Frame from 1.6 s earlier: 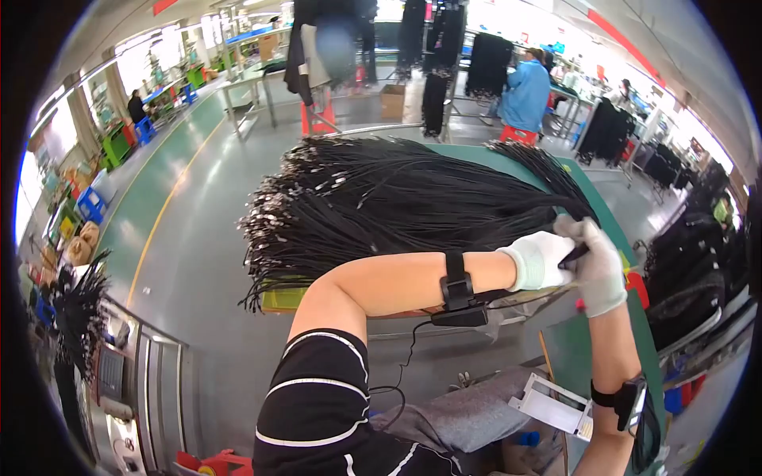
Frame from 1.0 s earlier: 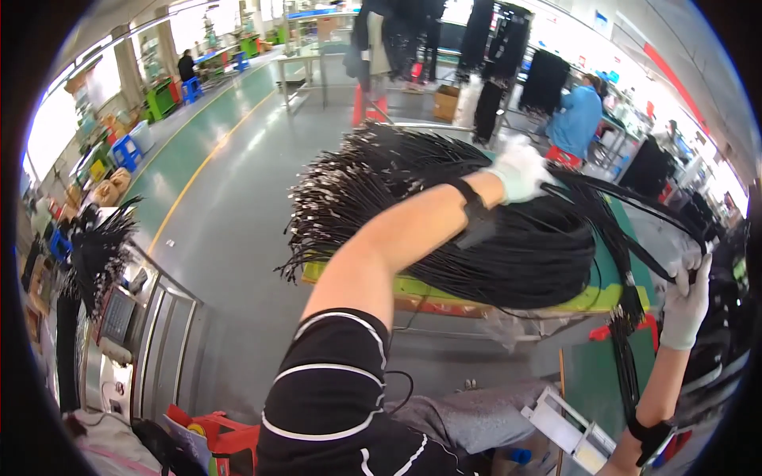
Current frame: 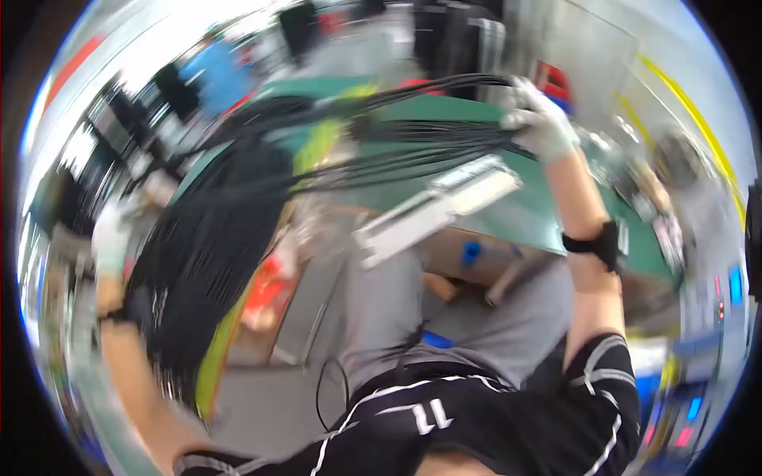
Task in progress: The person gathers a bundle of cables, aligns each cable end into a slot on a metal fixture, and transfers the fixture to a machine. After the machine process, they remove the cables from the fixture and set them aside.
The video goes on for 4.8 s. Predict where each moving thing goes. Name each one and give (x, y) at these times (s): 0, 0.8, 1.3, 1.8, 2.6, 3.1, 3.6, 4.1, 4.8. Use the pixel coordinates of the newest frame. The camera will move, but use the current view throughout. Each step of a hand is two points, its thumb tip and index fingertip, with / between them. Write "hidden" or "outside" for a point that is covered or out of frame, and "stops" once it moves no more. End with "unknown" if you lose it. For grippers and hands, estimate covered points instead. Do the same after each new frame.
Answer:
small bundle of black cables: (399, 137) (617, 249) (615, 245) (614, 247) (613, 233) (617, 240) (619, 242) (624, 248) (589, 210)
left hand: (129, 216)/(137, 199) (465, 181)/(460, 172) (477, 198)/(472, 189) (466, 189)/(466, 183) (456, 186)/(449, 177) (478, 200)/(476, 189) (484, 200)/(497, 192) (444, 194)/(451, 170) (416, 224)/(412, 202)
right hand: (516, 87)/(518, 91) (644, 250)/(652, 256) (489, 216)/(495, 196) (520, 207)/(520, 209) (512, 206)/(515, 184) (489, 200)/(490, 186) (493, 198)/(494, 190) (500, 202)/(500, 199) (527, 209)/(527, 199)

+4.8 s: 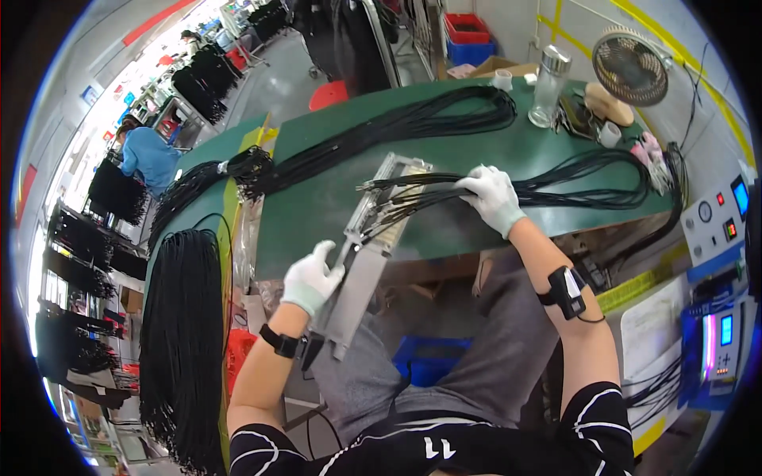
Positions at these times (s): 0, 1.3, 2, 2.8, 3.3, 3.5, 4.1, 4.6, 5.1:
left hand: (341, 268)/(330, 245) (377, 236)/(363, 222) (351, 235)/(352, 228) (395, 251)/(391, 234) (380, 240)/(373, 238) (375, 241)/(375, 243) (355, 230)/(353, 229) (372, 234)/(370, 219) (371, 240)/(371, 226)
right hand: (464, 196)/(459, 186) (412, 234)/(410, 223) (418, 230)/(421, 227) (432, 206)/(436, 197) (387, 248)/(386, 234) (388, 249)/(387, 235) (409, 229)/(412, 224) (403, 229)/(407, 227) (403, 210)/(407, 199)

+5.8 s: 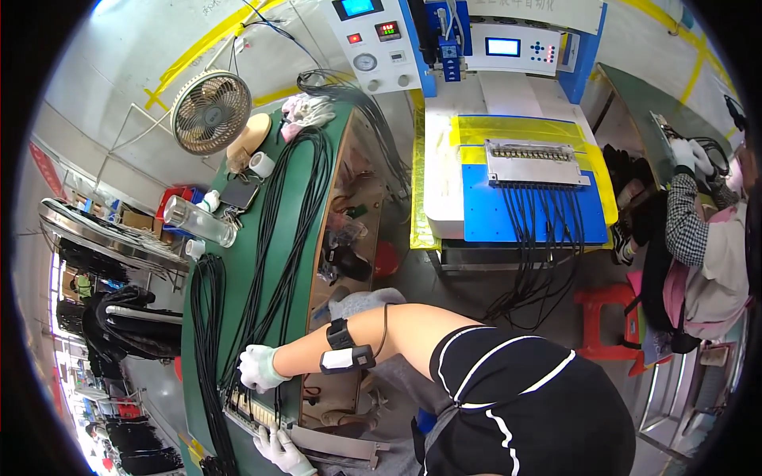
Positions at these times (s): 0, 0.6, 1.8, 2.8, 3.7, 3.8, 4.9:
left hand: (281, 431)/(272, 423) (281, 430)/(272, 422) (270, 432)/(272, 434) (269, 436)/(270, 433) (270, 423)/(269, 425) (270, 423)/(268, 426) (267, 438)/(266, 433)
right hand: (264, 394)/(259, 387) (261, 407)/(254, 400) (278, 424)/(272, 419) (274, 408)/(271, 403) (278, 415)/(270, 410) (277, 415)/(269, 409) (272, 396)/(268, 395)

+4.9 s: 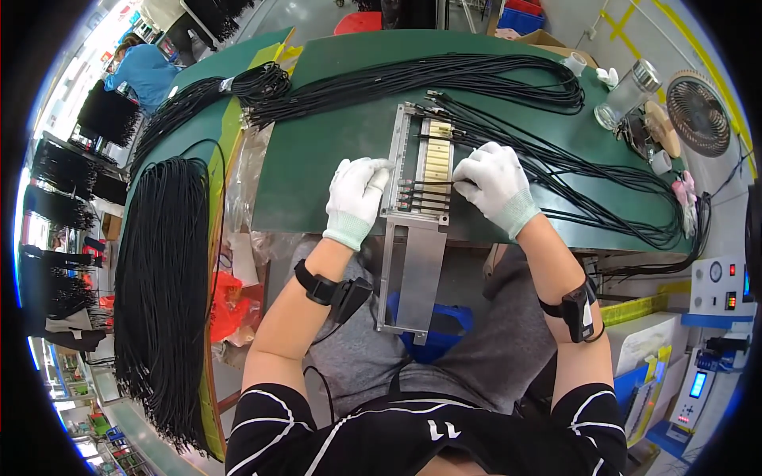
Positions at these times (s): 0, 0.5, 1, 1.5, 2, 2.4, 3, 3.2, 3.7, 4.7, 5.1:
left hand: (383, 173)/(386, 169) (389, 173)/(390, 168) (435, 201)/(432, 179) (408, 164)/(400, 164) (415, 171)/(414, 177) (419, 172)/(417, 167) (383, 158)/(380, 149) (386, 162)/(387, 158) (382, 161)/(385, 157) (417, 166)/(405, 167) (412, 168)/(407, 169)
right hand: (460, 184)/(463, 180) (460, 187)/(463, 183) (464, 163)/(467, 155) (459, 167)/(462, 157) (435, 190)/(438, 178) (427, 195)/(429, 184) (456, 174)/(460, 169) (457, 175)/(460, 170) (454, 177)/(460, 175) (446, 169)/(452, 160) (437, 179)/(443, 168)

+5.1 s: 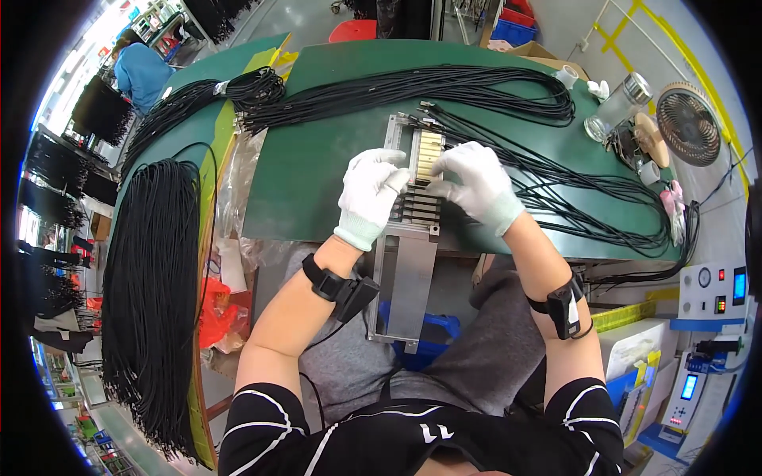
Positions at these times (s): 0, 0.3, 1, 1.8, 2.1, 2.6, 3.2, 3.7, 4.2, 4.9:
slotted metal fixture with hinged lid: (408, 230) (408, 230) (408, 230) (408, 230) (408, 230) (408, 230) (408, 230) (408, 230) (408, 230) (418, 242)
left hand: (405, 178)/(400, 180) (385, 167)/(384, 169) (378, 165)/(379, 163) (420, 193)/(418, 178) (420, 189)/(417, 175) (411, 174)/(406, 176) (379, 159)/(378, 158) (381, 162)/(381, 160) (380, 163)/(381, 159) (426, 202)/(428, 189)
right hand: (430, 190)/(436, 179) (443, 184)/(445, 175) (454, 179)/(457, 177) (452, 167)/(459, 163) (466, 156)/(471, 153) (429, 188)/(431, 178) (458, 174)/(460, 169) (456, 175)/(459, 170) (459, 173)/(461, 171) (467, 158)/(473, 152)

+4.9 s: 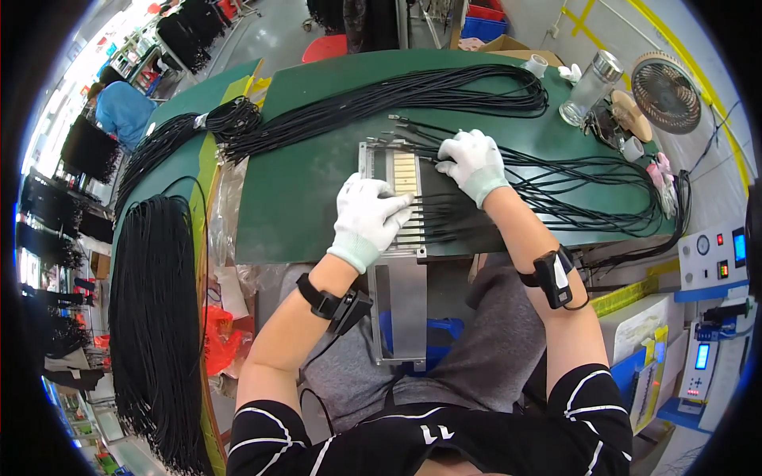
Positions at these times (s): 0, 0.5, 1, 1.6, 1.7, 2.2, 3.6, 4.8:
left hand: (402, 213)/(402, 200) (376, 195)/(377, 186) (389, 189)/(384, 186) (355, 179)/(355, 178) (355, 180)/(353, 177) (354, 186)/(356, 176) (380, 189)/(375, 194) (377, 190)/(376, 179)
right hand: (438, 163)/(443, 156) (413, 168)/(420, 168) (397, 196)/(398, 181) (417, 185)/(419, 181) (419, 184)/(420, 178) (427, 187)/(428, 180) (394, 199)/(394, 188) (419, 184)/(421, 178)

